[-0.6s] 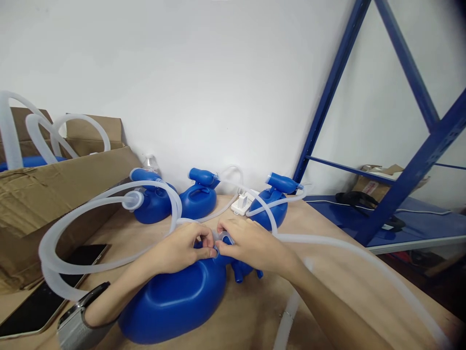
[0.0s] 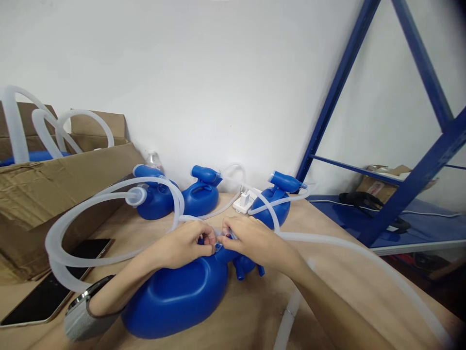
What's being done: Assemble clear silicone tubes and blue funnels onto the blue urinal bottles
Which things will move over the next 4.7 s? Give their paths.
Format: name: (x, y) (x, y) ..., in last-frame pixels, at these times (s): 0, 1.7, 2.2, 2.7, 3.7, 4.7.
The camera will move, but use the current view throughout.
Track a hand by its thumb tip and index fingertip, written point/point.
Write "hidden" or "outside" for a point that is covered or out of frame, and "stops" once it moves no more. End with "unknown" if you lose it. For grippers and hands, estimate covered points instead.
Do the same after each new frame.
blue urinal bottle: (178, 292) (172, 275) (168, 270) (155, 286) stops
blue funnel with white cap: (245, 265) (245, 265) (245, 265) (245, 265) (252, 259) (254, 258)
clear silicone tube: (364, 251) (352, 260) (352, 260) (370, 279) (415, 324) outside
left hand: (211, 248)/(211, 250) (201, 230)/(212, 206) (202, 227)/(211, 204) (206, 231)/(225, 215) (244, 272)/(252, 266) (231, 270)/(248, 248)
right hand: (221, 236)/(232, 241) (263, 281)/(251, 250) (293, 315)/(284, 287) unknown

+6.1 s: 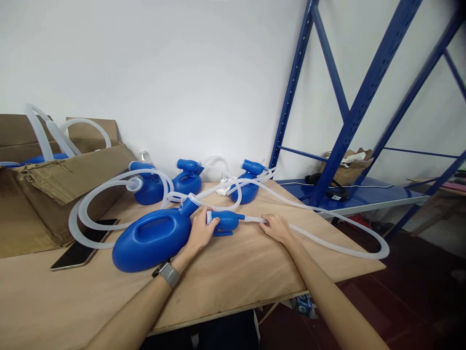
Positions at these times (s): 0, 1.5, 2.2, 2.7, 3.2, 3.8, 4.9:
blue funnel with white cap: (225, 221) (225, 226) (227, 227) (230, 231) (232, 230) (223, 216) (226, 222)
clear silicone tube: (342, 250) (337, 258) (331, 255) (330, 255) (335, 259) (338, 251) (341, 263)
left hand: (216, 216)/(214, 216) (226, 227)/(214, 217) (231, 235)/(218, 218) (233, 241)/(219, 222) (235, 240)/(222, 222) (226, 218)/(213, 209) (229, 228)/(217, 213)
right hand: (262, 222)/(263, 226) (249, 227)/(247, 222) (251, 230)/(246, 225) (249, 233)/(250, 235) (247, 229)/(251, 235) (261, 215)/(258, 225) (248, 218)/(250, 232)

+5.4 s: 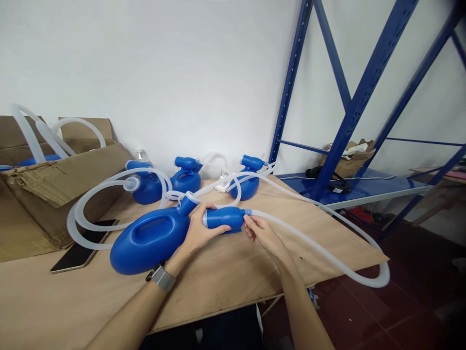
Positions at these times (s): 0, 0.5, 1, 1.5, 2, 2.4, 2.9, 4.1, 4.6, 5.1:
blue funnel with white cap: (225, 219) (224, 218) (223, 217) (223, 217) (223, 215) (222, 214) (223, 215) (149, 224) (138, 234) (124, 248)
clear silicone tube: (341, 265) (342, 260) (342, 258) (343, 255) (341, 252) (342, 251) (342, 252) (379, 263) (417, 279) (262, 125)
left hand: (228, 225)/(215, 211) (225, 219)/(215, 210) (224, 218)/(214, 210) (222, 217)/(214, 210) (222, 214)/(214, 209) (221, 211)/(213, 208) (222, 213)/(215, 208) (149, 223)/(136, 215) unknown
right hand: (243, 213)/(248, 229) (246, 213)/(245, 227) (243, 213)/(245, 225) (244, 214)/(245, 226) (243, 213)/(242, 226) (232, 226)/(232, 235) (231, 227)/(229, 234) (435, 255)/(356, 230) outside (268, 209)/(248, 200)

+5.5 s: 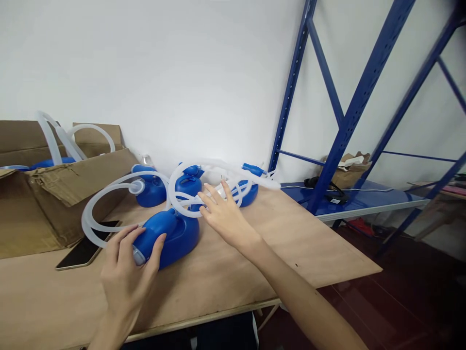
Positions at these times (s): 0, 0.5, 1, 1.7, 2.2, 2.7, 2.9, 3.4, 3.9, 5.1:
blue urinal bottle: (173, 241) (173, 241) (167, 238) (177, 229) (180, 224) (180, 220) (180, 220) (184, 223) (186, 221) (195, 228)
blue funnel with white cap: (154, 234) (148, 234) (149, 229) (161, 215) (164, 207) (167, 201) (165, 202) (172, 197) (180, 191) (183, 198)
clear silicone tube: (208, 163) (205, 152) (213, 158) (259, 199) (271, 211) (273, 220) (273, 217) (274, 225) (278, 228) (301, 231)
left hand: (159, 237)/(143, 226) (151, 233)/(138, 227) (156, 228)/(141, 222) (167, 219)/(157, 212) (167, 207)/(157, 204) (172, 198)/(163, 198) (166, 198)/(156, 199) (176, 198)/(172, 197) (175, 191)/(175, 190) (184, 203)/(167, 192)
right hand: (208, 209)/(204, 209) (200, 190)/(194, 193) (186, 216)/(180, 195) (190, 209)/(192, 190) (196, 220)/(199, 188) (195, 220)/(190, 183) (196, 215)/(193, 184) (196, 214)/(189, 188) (200, 218)/(195, 184) (210, 205)/(218, 184)

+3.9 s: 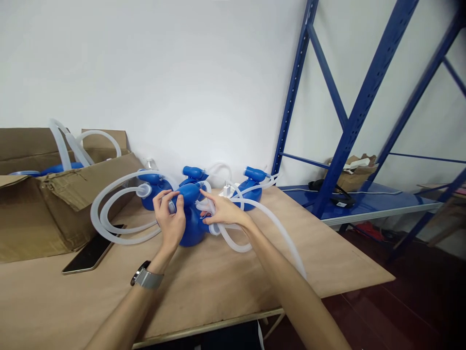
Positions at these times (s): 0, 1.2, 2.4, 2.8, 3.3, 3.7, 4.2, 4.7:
blue urinal bottle: (191, 227) (198, 233) (251, 245) (295, 223) (276, 194) (267, 188) (246, 186) (246, 186)
blue funnel with white cap: (185, 195) (186, 202) (245, 213) (297, 196) (276, 176) (265, 170) (247, 170) (247, 170)
clear silicone tube: (284, 233) (306, 238) (401, 263) (420, 240) (343, 199) (316, 183) (299, 161) hidden
left hand: (179, 196)/(179, 194) (188, 207)/(171, 196) (214, 238)/(207, 210) (221, 246)/(221, 223) (222, 245)/(220, 223) (219, 243)/(221, 225) stops
right hand: (204, 222)/(199, 189) (214, 209)/(222, 188) (293, 247)/(287, 226) (317, 226)/(325, 215) (291, 194)/(297, 188) (284, 187)/(286, 180) (266, 175)/(267, 178) unknown

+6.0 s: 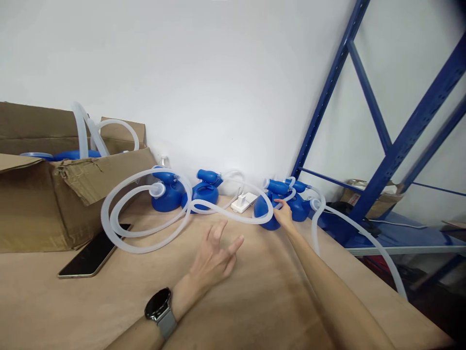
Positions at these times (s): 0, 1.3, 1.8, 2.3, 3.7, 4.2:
blue urinal bottle: (267, 211) (279, 210) (232, 243) (238, 257) (226, 266) (226, 266)
blue funnel with white cap: (278, 187) (293, 181) (217, 207) (215, 214) (222, 209) (222, 210)
clear silicone tube: (256, 221) (281, 239) (253, 257) (264, 265) (296, 254) (296, 254)
left hand: (229, 249)/(244, 233) (195, 223)/(197, 213) (199, 238)/(203, 224) (210, 236)/(199, 206) (219, 201)/(213, 207) (219, 202)/(216, 202)
right hand: (270, 206)/(273, 201) (301, 202)/(305, 192) (239, 217)/(236, 210) (240, 224)/(237, 215) (214, 221)/(218, 202) (215, 222)/(216, 202)

